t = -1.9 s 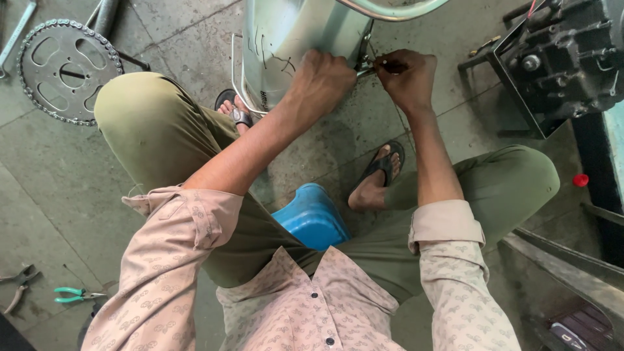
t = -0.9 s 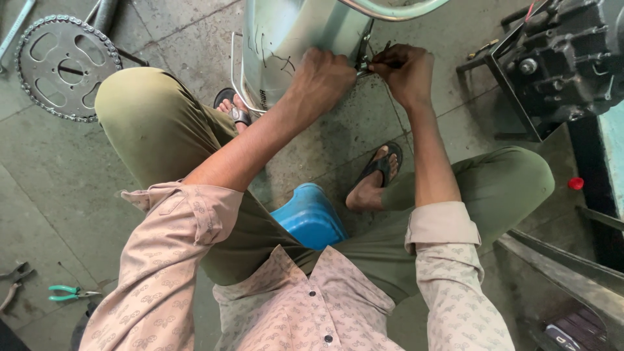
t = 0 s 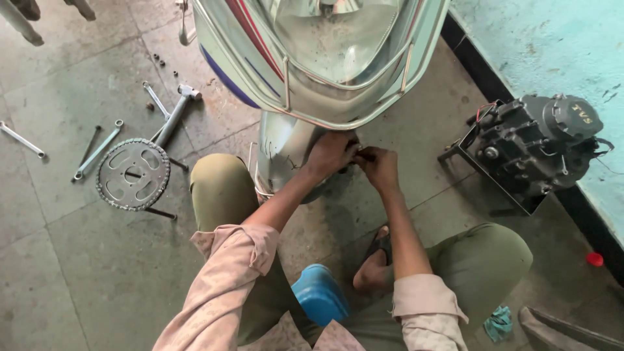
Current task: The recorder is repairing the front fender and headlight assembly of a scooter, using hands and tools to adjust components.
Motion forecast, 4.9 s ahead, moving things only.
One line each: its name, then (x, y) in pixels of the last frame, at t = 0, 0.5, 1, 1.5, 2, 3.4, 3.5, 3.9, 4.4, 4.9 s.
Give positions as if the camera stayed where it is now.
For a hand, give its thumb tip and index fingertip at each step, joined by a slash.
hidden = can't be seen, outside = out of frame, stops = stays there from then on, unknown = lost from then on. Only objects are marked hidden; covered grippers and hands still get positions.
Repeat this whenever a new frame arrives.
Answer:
L-shaped metal hex key: (361, 154) (363, 149) (364, 143) (360, 143) (361, 139) hidden hidden (356, 137) (363, 136) (357, 149)
left hand: (357, 149)/(354, 144) (359, 140)/(362, 125) (356, 141)/(356, 116) (350, 135)/(350, 113) (352, 135)/(352, 112) (349, 137)/(347, 130) (346, 137)/(343, 131) (347, 142)/(346, 138) (358, 131)/(355, 123) (352, 139)/(349, 135)
right hand: (354, 157)/(360, 155) (363, 148)/(362, 151) (361, 146)/(361, 152) (360, 143)/(361, 146) (357, 139)/(357, 142) (358, 128)/(356, 139) (357, 128)/(354, 137) (356, 137)/(355, 144) (362, 144)/(362, 140) (351, 148)/(352, 143)

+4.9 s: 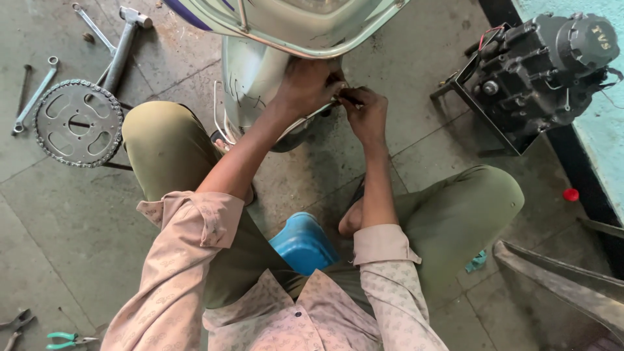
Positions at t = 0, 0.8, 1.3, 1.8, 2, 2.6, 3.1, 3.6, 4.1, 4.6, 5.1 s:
L-shaped metal hex key: (347, 98) (340, 96) (342, 99) (349, 96) (342, 99) (348, 100) (354, 91) (355, 98) (356, 107) (349, 108) (348, 105)
left hand: (341, 86)/(337, 80) (339, 90)/(338, 82) (340, 86)/(340, 79) (345, 100)/(346, 91) (344, 94)/(347, 85) (350, 94)/(352, 85) (355, 81)/(360, 72) (347, 97)/(348, 90) (323, 125)/(336, 112) stops
right hand: (340, 96)/(341, 89) (339, 100)/(342, 95) (341, 101)/(343, 99) (342, 99)/(348, 99) (340, 99)/(348, 96) (342, 104)/(349, 97) (348, 98)/(346, 98) (344, 103)/(348, 99) (345, 110)/(346, 104) stops

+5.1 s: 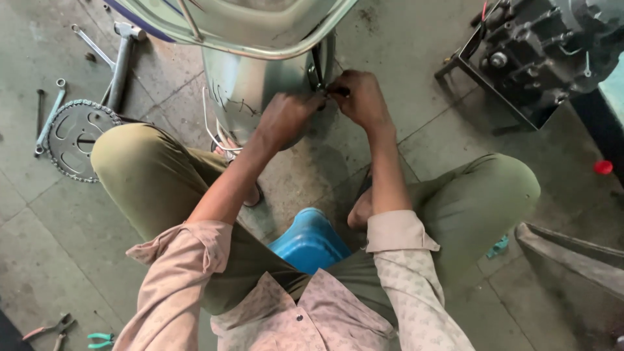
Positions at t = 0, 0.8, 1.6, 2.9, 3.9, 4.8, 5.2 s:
L-shaped metal hex key: (333, 90) (350, 67) (333, 70) (345, 50) hidden hidden hidden
left hand: (308, 112)/(321, 101) (325, 78)/(330, 76) (312, 60)/(315, 57) (326, 53)/(323, 34) (313, 99)/(311, 98) (325, 88)/(321, 99) (320, 86)/(319, 92)
right hand: (332, 96)/(329, 90) (339, 77)/(341, 78) (327, 84)/(336, 83) (330, 41)/(332, 37) (328, 8)/outside outside outside

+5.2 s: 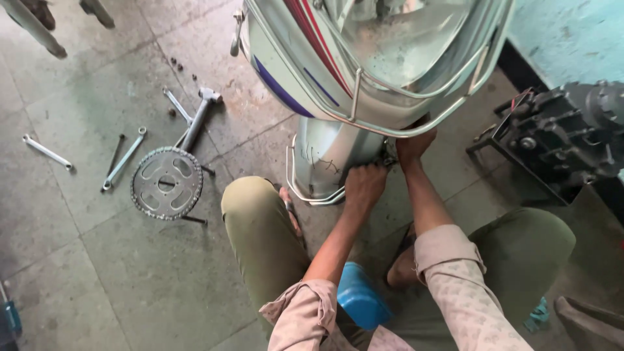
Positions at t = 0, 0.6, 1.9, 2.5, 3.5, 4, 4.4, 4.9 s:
L-shaped metal hex key: hidden hidden (455, 226) (466, 239) (341, 214) (318, 212) (298, 211) (270, 209)
scooter front fender and wheel assembly: (335, 148) (335, 148) (375, 132) (398, 128) (368, 124) stops
left hand: (378, 171)/(376, 175) (315, 148)/(311, 153) (342, 155)/(339, 173) (408, 141)/(400, 158) (310, 220)/(311, 221) unknown
right hand: (406, 108)/(413, 108) (434, 99)/(431, 95) (494, 197)/(466, 193) (514, 215)/(488, 206) (355, 157)/(336, 164) (316, 207)/(334, 199) (315, 207)/(326, 198) (286, 174)/(273, 182)

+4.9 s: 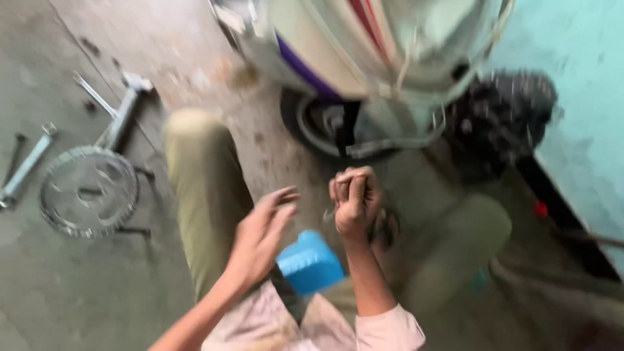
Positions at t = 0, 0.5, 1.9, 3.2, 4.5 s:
L-shaped metal hex key: (331, 207) (387, 214) (426, 161) (427, 164) hidden
left hand: (288, 209)/(292, 191) (392, 206)/(394, 204) (411, 150)/(413, 155) (403, 164)/(401, 159) (403, 164)/(399, 160)
right hand: (354, 173)/(333, 180) (407, 200)/(403, 201) (432, 158)/(431, 160) (405, 165)/(414, 172) (394, 177)/(396, 173)

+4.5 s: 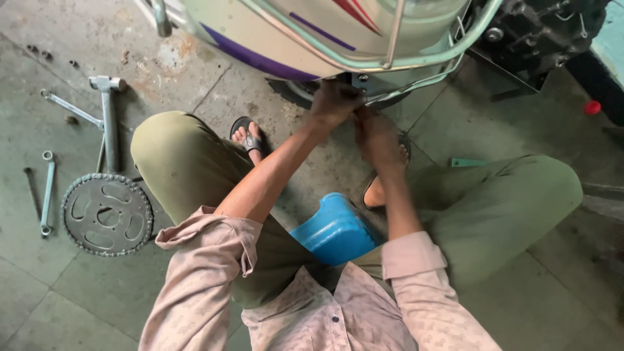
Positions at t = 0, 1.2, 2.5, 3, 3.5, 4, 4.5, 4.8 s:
L-shaped metal hex key: hidden (375, 90) (381, 86) (381, 93) (372, 86) (354, 103) stops
left hand: (361, 99)/(355, 93) (363, 88)/(365, 84) (360, 88)/(363, 88) (358, 85)/(362, 88) (357, 84)/(361, 90) (346, 82)/(348, 76) (339, 90)/(343, 77) (336, 90)/(342, 80)
right hand: (355, 119)/(357, 113) (384, 81)/(380, 87) (384, 83)/(381, 86) (390, 88)/(384, 95) (362, 91)/(368, 91) (351, 89)/(356, 89) stops

